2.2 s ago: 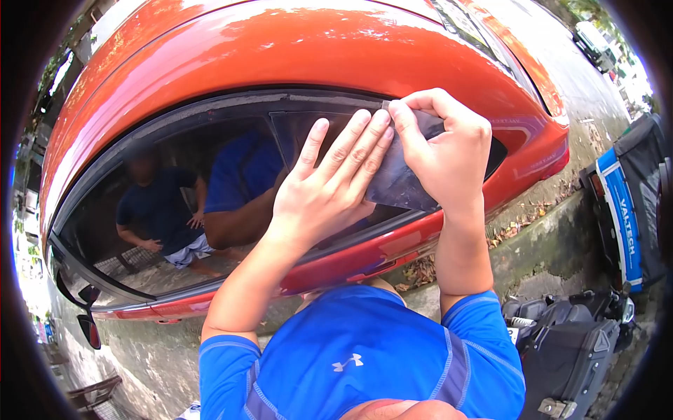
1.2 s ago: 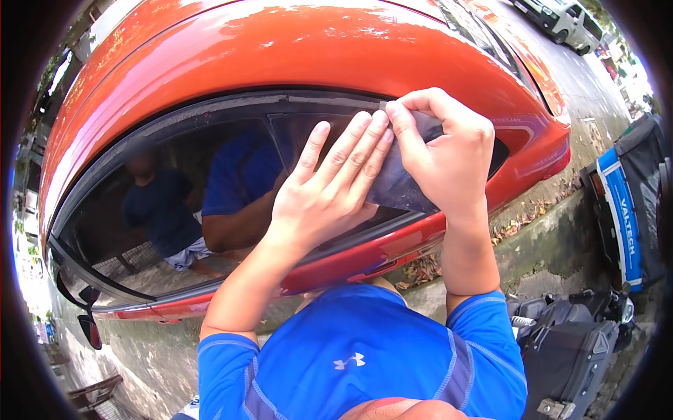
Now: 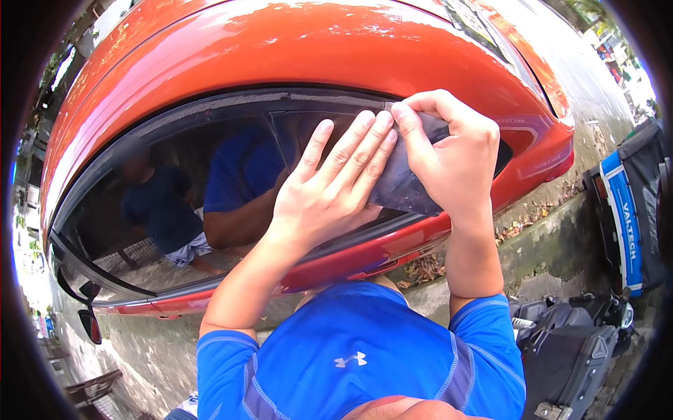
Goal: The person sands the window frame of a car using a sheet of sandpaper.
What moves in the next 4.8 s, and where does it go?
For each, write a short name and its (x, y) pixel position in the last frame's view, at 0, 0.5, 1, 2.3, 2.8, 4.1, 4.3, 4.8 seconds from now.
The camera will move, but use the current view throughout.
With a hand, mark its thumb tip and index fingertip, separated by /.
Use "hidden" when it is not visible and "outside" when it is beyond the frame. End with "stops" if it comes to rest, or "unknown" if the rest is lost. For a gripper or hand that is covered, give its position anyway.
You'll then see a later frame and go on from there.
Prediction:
dark gray sandpaper sheet: (405, 171) (406, 171) (407, 171) (408, 169) (405, 168) (422, 160) (465, 186) (458, 228)
left hand: (373, 198)/(385, 132) (373, 197)/(384, 132) (379, 198)/(384, 131) (373, 192)/(383, 131) (375, 190)/(380, 131) (374, 183)/(380, 130) (376, 163)/(373, 112) (371, 106)/(370, 103)
right hand: (399, 105)/(406, 108) (399, 106)/(405, 107) (402, 105)/(408, 108) (398, 104)/(405, 108) (394, 103)/(403, 107) (419, 99)/(427, 102) (465, 135)/(468, 134) (448, 182)/(446, 184)

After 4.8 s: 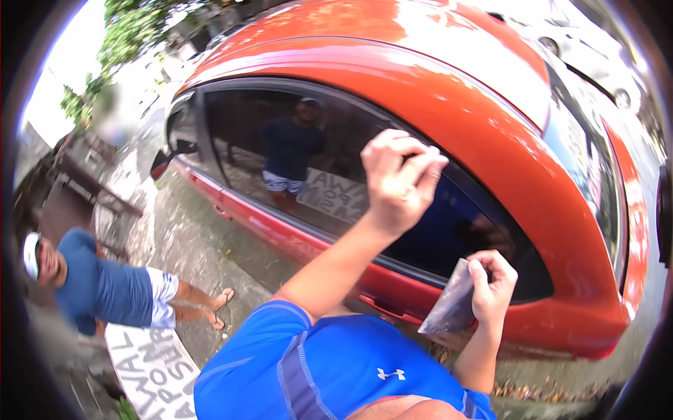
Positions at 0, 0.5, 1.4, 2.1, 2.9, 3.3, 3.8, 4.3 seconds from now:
dark gray sandpaper sheet: (454, 302) (442, 316) (461, 228) (449, 214) (446, 215) (444, 210) (438, 206) (442, 205)
left hand: (439, 161)/(435, 156) (408, 135)/(398, 140) (432, 192)/(444, 171) (440, 221)/(451, 180) (440, 220)/(450, 178) (439, 220)/(449, 178) (438, 219)/(445, 173) (438, 218)/(444, 171)
right hand: (472, 262)/(471, 264) (456, 272)/(458, 275) (473, 181)/(483, 187) (459, 168)/(470, 175) (455, 166)/(465, 175) (454, 165)/(464, 173) (448, 158)/(459, 167) (451, 160)/(459, 163)

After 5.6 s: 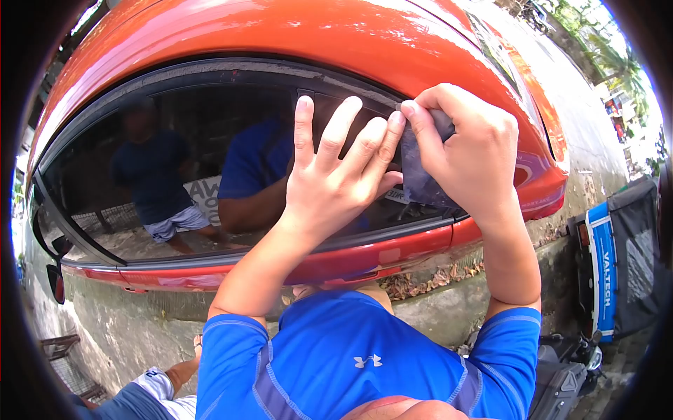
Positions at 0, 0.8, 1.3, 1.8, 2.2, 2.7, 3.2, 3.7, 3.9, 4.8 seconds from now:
left hand: (401, 172)/(398, 121) (381, 163)/(397, 120) (380, 164)/(398, 120) (371, 168)/(397, 120) (371, 166)/(396, 120) (371, 166)/(396, 119) (370, 166)/(393, 117) (374, 163)/(387, 111) stops
right hand: (415, 107)/(426, 107) (414, 105)/(425, 108) (415, 104)/(424, 107) (413, 103)/(423, 106) (414, 106)/(424, 109) (413, 105)/(426, 110) (406, 102)/(422, 109) (403, 99)/(421, 107) (409, 101)/(422, 103) (401, 97)/(415, 101)

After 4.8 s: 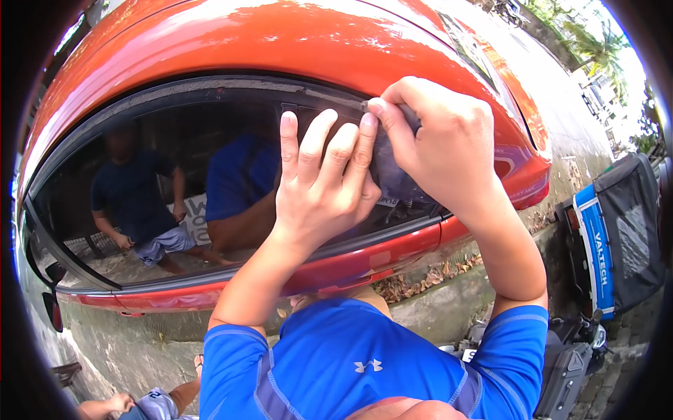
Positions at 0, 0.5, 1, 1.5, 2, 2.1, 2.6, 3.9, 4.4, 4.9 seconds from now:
dark gray sandpaper sheet: (394, 164) (384, 162) (391, 161) (387, 157) (384, 160) (392, 162) (396, 159) (431, 261) (460, 254) (451, 255)
left hand: (359, 171)/(368, 120) (355, 168)/(362, 117) (356, 172)/(368, 121) (355, 171)/(362, 119) (356, 170)/(359, 119) (358, 170)/(362, 120) (357, 168)/(366, 118) (335, 102)/(323, 102) (388, 311)/(385, 304) (381, 207)/(390, 159)
right hand: (380, 103)/(393, 106) (368, 99)/(389, 104) (371, 104)/(393, 109) (374, 102)/(389, 103) (365, 101)/(387, 102) (372, 102)/(392, 104) (373, 99)/(395, 100) (432, 221)/(431, 221) (462, 218)/(459, 222) (450, 214)/(458, 213)

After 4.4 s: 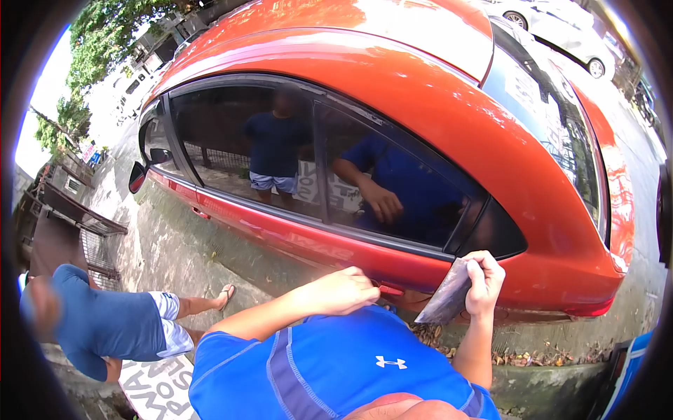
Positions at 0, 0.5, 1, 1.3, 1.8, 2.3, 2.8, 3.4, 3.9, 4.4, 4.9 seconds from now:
dark gray sandpaper sheet: (448, 293) (412, 264) (398, 217) (395, 179) (388, 169) (387, 169) (387, 166) (387, 166) stops
left hand: (360, 303)/(363, 296) (379, 198)/(391, 160) (344, 141)/(315, 96) (374, 160)/(379, 127) (377, 164)/(375, 123) (381, 182)/(388, 138) stops
right hand: (466, 259)/(463, 263) (422, 223)/(436, 230) (403, 168)/(421, 177) (395, 130)/(411, 135) (392, 124)/(406, 130) (391, 124)/(404, 130) (391, 123)/(404, 131) (392, 123)/(405, 131) (390, 121)/(404, 129) stops

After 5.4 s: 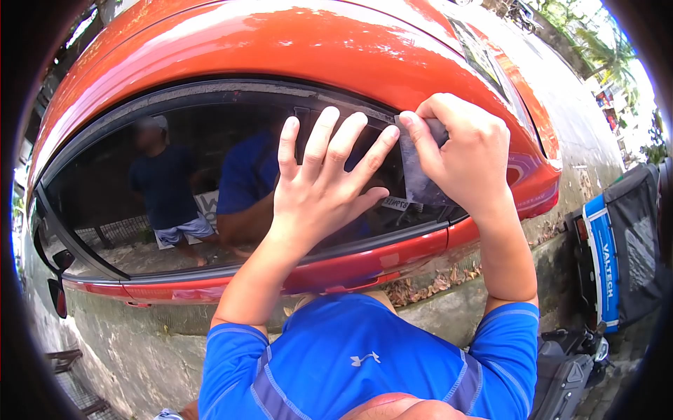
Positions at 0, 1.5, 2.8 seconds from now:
left hand: (377, 188)/(394, 135) (371, 167)/(389, 130) (370, 169)/(385, 128)

